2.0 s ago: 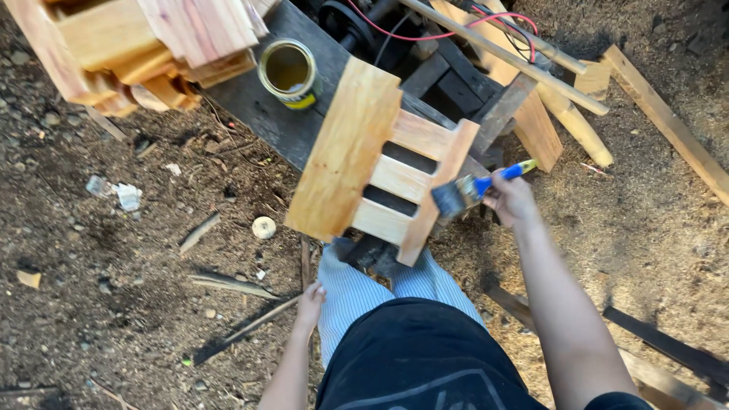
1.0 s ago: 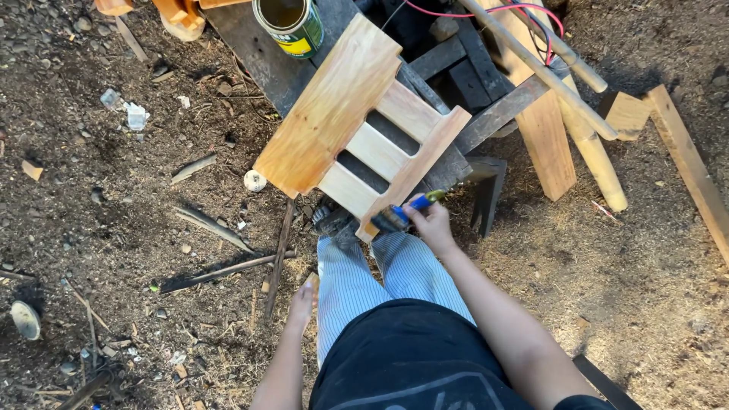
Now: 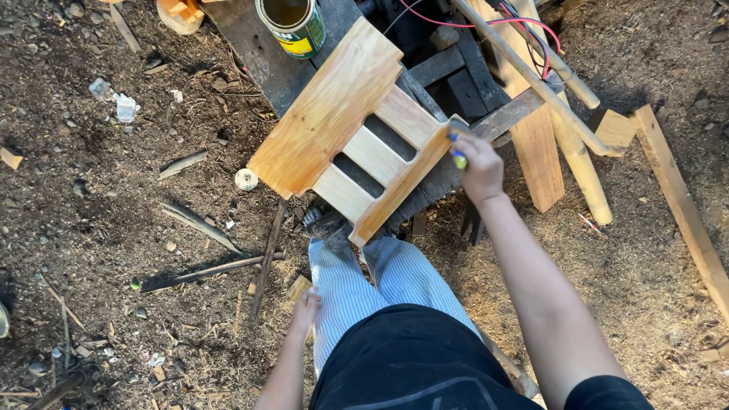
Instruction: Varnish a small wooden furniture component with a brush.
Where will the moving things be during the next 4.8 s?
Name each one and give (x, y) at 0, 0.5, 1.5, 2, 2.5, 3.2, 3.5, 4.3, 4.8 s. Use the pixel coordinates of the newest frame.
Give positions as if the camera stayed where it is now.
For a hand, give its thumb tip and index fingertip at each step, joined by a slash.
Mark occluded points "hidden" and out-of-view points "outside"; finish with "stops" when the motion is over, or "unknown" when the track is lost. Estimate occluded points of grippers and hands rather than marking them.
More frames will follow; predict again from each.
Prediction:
blue-handled paintbrush: (458, 142) (437, 155) (322, 278) (351, 218) (290, 170) (345, 222) (295, 170) (387, 182) (335, 109)
left hand: (313, 287)/(315, 289) (322, 256)/(335, 257) (286, 288)/(302, 289) (284, 296)/(300, 296) (272, 315)/(290, 312) (264, 312)/(284, 309) (262, 316)/(280, 313) (261, 307)/(277, 306) (286, 331)/(286, 338)
right hand: (451, 148)/(453, 144) (426, 166)/(430, 162) (322, 292)/(315, 287) (348, 221)/(348, 216) (295, 177)/(294, 169) (353, 220)/(346, 219) (298, 173)/(298, 168) (388, 183)/(388, 177) (334, 113)/(333, 105)

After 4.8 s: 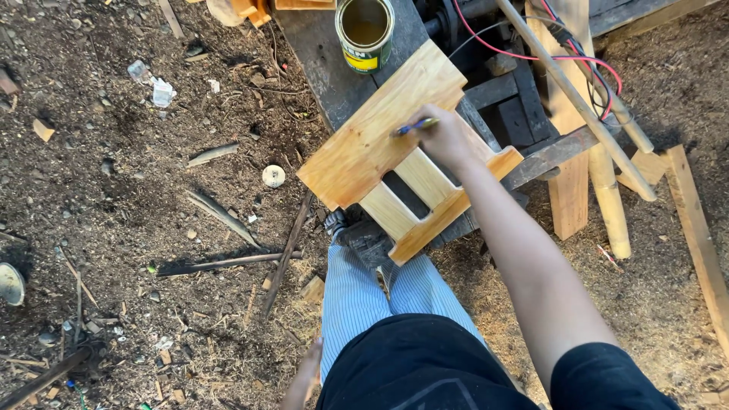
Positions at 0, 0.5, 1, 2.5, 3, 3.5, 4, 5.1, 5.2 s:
blue-handled paintbrush: (412, 128) (508, 171) (473, 109) (430, 184) (382, 227) (520, 229) (557, 186) (633, 211) (639, 205)
slatted wooden furniture panel: (408, 154) (408, 154) (408, 154) (408, 154) (408, 154) (408, 154) (408, 154) (469, 199) (473, 196)
right hand: (410, 131)/(412, 124) (509, 177)/(515, 171) (465, 109)/(472, 100) (428, 188)/(434, 182) (380, 237)/(382, 228) (551, 207)/(542, 214) (545, 171)/(540, 152) (633, 189)/(617, 175) (638, 180)/(624, 162)

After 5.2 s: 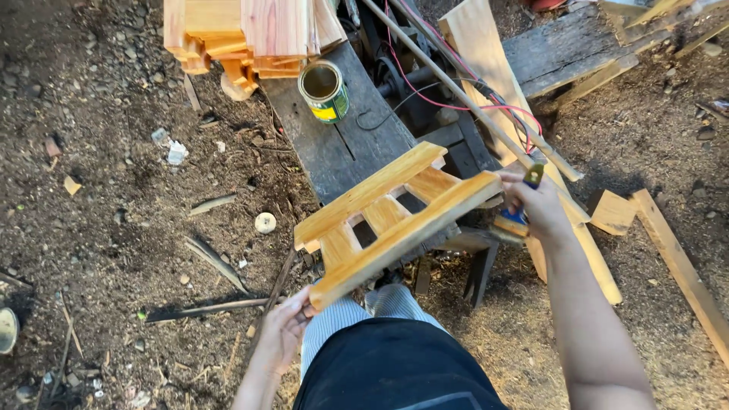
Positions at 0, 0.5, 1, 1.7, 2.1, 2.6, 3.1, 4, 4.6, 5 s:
blue-handled paintbrush: (516, 210) (468, 191) (460, 191) (486, 188) (466, 172) (455, 169) (457, 170) (476, 167) (395, 205) (389, 191)
slatted wooden furniture panel: (391, 216) (357, 190) (365, 184) (356, 172) (349, 176) (339, 181) (336, 180) (335, 174) (343, 167) (347, 166)
left hand: (301, 300)/(311, 287) (237, 229)/(255, 223) (316, 243)/(298, 197) (298, 213)/(289, 180) (306, 215)/(291, 188) (303, 218)/(286, 194) (303, 217)/(287, 193) (300, 211)/(284, 187) (290, 205)/(283, 176) (288, 206)/(285, 175)
right hand: (507, 186)/(498, 175) (462, 158)/(458, 146) (457, 155)/(465, 141) (526, 185)/(507, 186) (466, 169)/(471, 167) (466, 164)/(469, 162) (449, 173)/(454, 167) (486, 164)/(483, 164) (394, 214)/(397, 207) (386, 198)/(388, 192)

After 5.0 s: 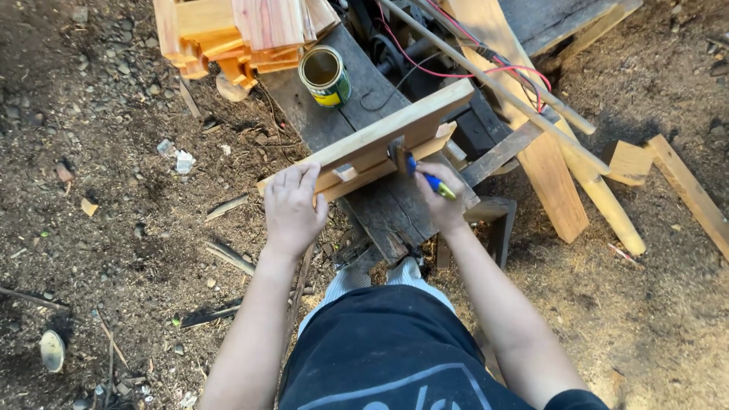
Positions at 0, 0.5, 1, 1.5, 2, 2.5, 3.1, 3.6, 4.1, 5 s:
blue-handled paintbrush: (417, 169) (410, 166) (404, 172) (402, 181) (418, 168) (460, 169) (425, 190) (408, 196) (352, 213) (334, 218)
slatted wooden furniture panel: (368, 150) (368, 149) (368, 149) (366, 150) (368, 149) (371, 150) (374, 146) (369, 148) (360, 150) (350, 154)
left hand: (320, 196)/(313, 165) (319, 195)/(312, 162) (315, 193)/(312, 163) (312, 196)/(313, 163) (311, 197)/(314, 166) (309, 196)/(316, 167) (308, 191)/(316, 160) (305, 193)/(317, 161) (299, 186)/(310, 155) (294, 189)/(305, 157)
right hand: (415, 176)/(417, 170) (410, 176)/(410, 167) (402, 185)/(400, 177) (401, 192)/(401, 185) (416, 174)/(418, 167) (469, 170)/(470, 172) (435, 191)/(438, 194) (414, 196)/(415, 202) (358, 216)/(363, 218) (337, 219)/(340, 220)

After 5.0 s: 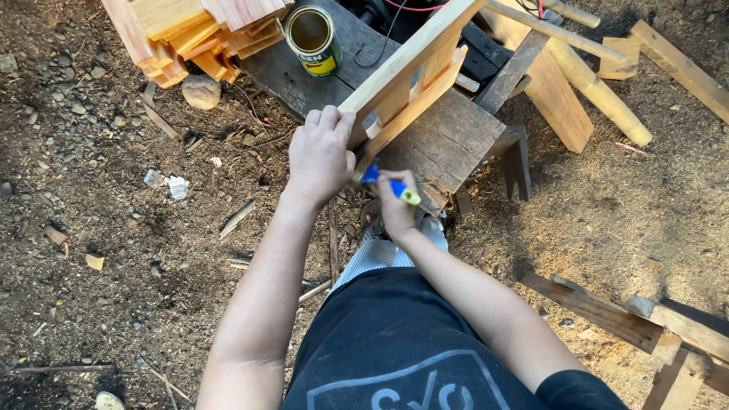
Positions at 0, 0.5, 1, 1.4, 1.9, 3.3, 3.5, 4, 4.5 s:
blue-handled paintbrush: (378, 178) (339, 221) (327, 214) (309, 207) (285, 197) (390, 140) (384, 150) (383, 155) (397, 146)
right hand: (382, 177)/(385, 177) (342, 222)/(338, 219) (330, 211)/(325, 212) (293, 207)/(294, 206) (277, 198)/(285, 195) (391, 157)/(392, 148) (387, 163)/(385, 160) (385, 170)/(385, 165) (398, 144)/(400, 141)

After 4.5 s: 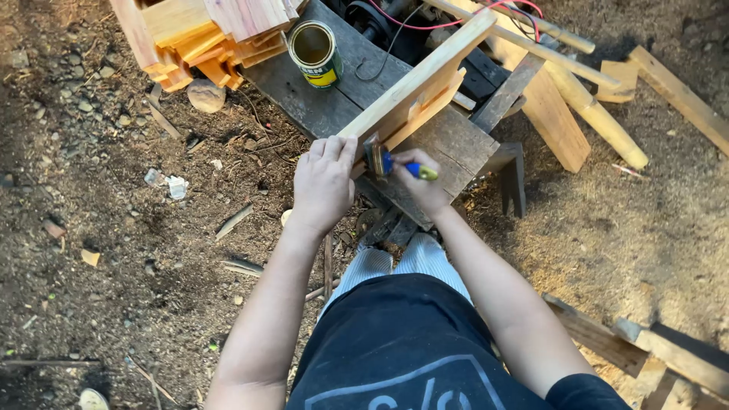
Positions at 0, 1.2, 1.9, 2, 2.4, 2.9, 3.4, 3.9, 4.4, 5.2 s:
blue-handled paintbrush: (395, 165) (437, 140) (439, 129) (444, 128) (409, 164) (393, 193) (431, 166) (473, 159) (494, 111) (428, 129)
left hand: (344, 173)/(350, 136) (346, 174)/(340, 136) (341, 172)/(336, 132) (339, 171)/(335, 133) (338, 172)/(333, 133) (328, 170)/(332, 131) (326, 169)/(333, 135) (333, 158)/(335, 138) (330, 148)/(335, 134) (328, 150)/(332, 127)
right hand: (396, 164)/(398, 161) (440, 137)/(441, 137) (440, 126)/(439, 121) (434, 129)/(433, 126) (413, 161)/(416, 163) (393, 193)/(393, 187) (442, 173)/(443, 167) (480, 159)/(483, 158) (499, 110)/(501, 109) (422, 143)/(423, 143)

